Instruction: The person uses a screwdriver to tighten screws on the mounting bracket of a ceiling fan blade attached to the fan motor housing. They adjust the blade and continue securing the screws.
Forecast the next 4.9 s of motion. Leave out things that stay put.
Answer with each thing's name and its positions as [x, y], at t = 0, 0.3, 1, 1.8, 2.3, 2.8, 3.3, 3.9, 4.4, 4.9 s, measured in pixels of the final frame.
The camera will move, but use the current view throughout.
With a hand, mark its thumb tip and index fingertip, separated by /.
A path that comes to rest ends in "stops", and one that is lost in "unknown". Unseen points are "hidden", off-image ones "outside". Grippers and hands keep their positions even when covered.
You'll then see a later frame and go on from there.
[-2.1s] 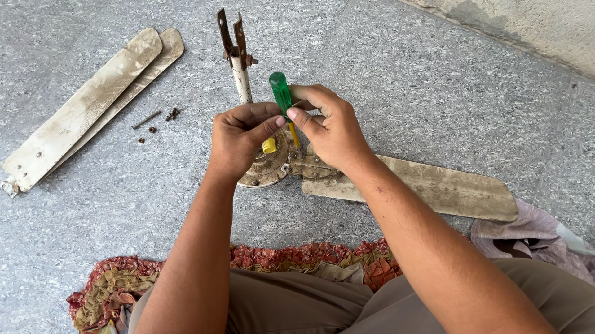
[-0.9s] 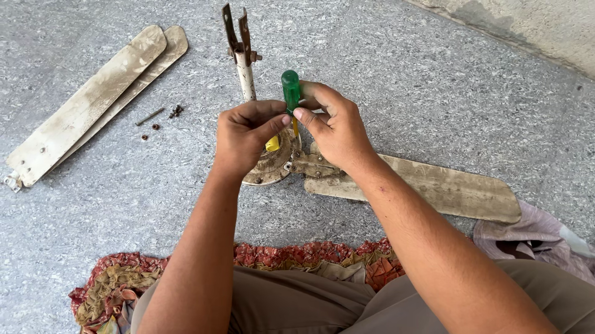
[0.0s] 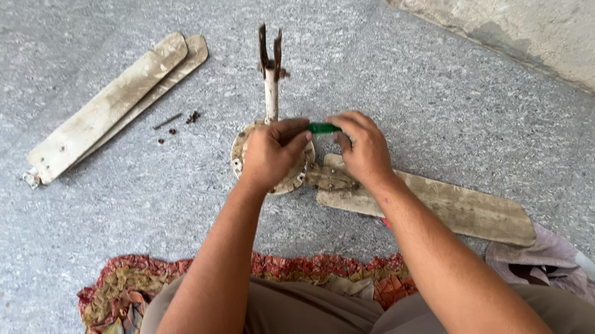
green-handled screwdriver with yellow shaft: [333, 128] [340, 134] [372, 141] stops
small dark screw: hidden hidden hidden hidden hidden hidden [322, 157] [328, 161] [322, 168] [211, 152]
left hand: [307, 137]/[305, 125] [312, 139]/[310, 128] [313, 143]/[310, 131] [311, 171]/[318, 166] [311, 168]/[319, 163] [312, 167]/[320, 156] [322, 167]/[322, 157] [319, 167]/[328, 156] [315, 174]/[318, 163] [211, 159]/[209, 150]
right hand: [335, 137]/[328, 123] [345, 141]/[335, 129] [349, 147]/[346, 138] [318, 178]/[323, 160] [318, 175]/[321, 164] [325, 160]/[324, 155] [328, 158]/[324, 157] [337, 168]/[340, 160] [330, 173]/[338, 166] [225, 172]/[218, 153]

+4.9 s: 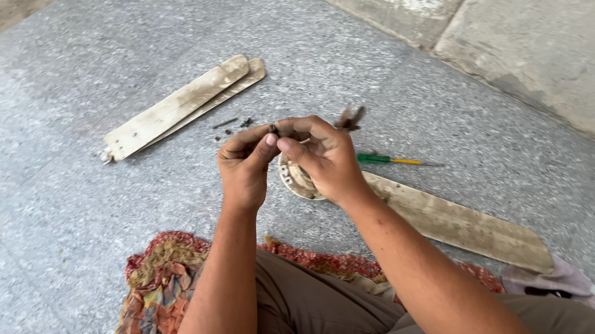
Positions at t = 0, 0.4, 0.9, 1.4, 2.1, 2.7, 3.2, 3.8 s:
small dark screw: [273, 131] [253, 134] [239, 150] hidden hidden hidden hidden hidden
left hand: [270, 139]/[270, 131] [250, 132]/[250, 128] [246, 143]/[243, 142] [246, 133]/[243, 130] [245, 134]/[245, 129] [276, 153]/[256, 124] [314, 174]/[298, 145] [345, 195]/[347, 172]
right hand: [285, 145]/[280, 132] [259, 137]/[255, 129] [265, 155]/[259, 143] [267, 155]/[260, 137] [270, 152]/[264, 133] [284, 150]/[276, 126] [326, 183]/[313, 160] [353, 204]/[356, 167]

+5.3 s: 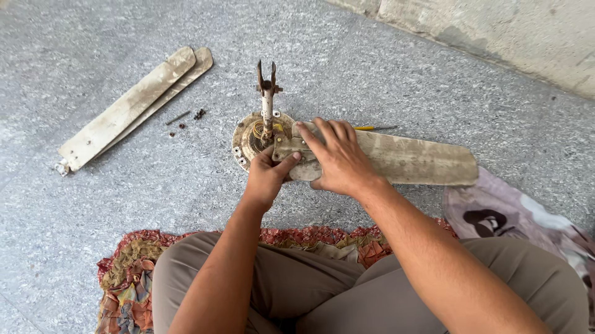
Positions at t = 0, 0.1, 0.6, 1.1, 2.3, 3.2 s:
dirty white fan blade with bracket: [379, 157] [377, 154] [364, 143] [357, 132] [304, 140] [312, 138]
left hand: [297, 154]/[299, 149] [292, 155]/[297, 152] [266, 147]/[267, 148] [249, 147]/[259, 146] [256, 145]/[262, 143] [260, 144]/[266, 145]
right hand: [314, 192]/[303, 125] [312, 192]/[300, 125] [321, 185]/[320, 118] [313, 146]/[303, 141] [318, 150]/[321, 127] [315, 180]/[323, 113]

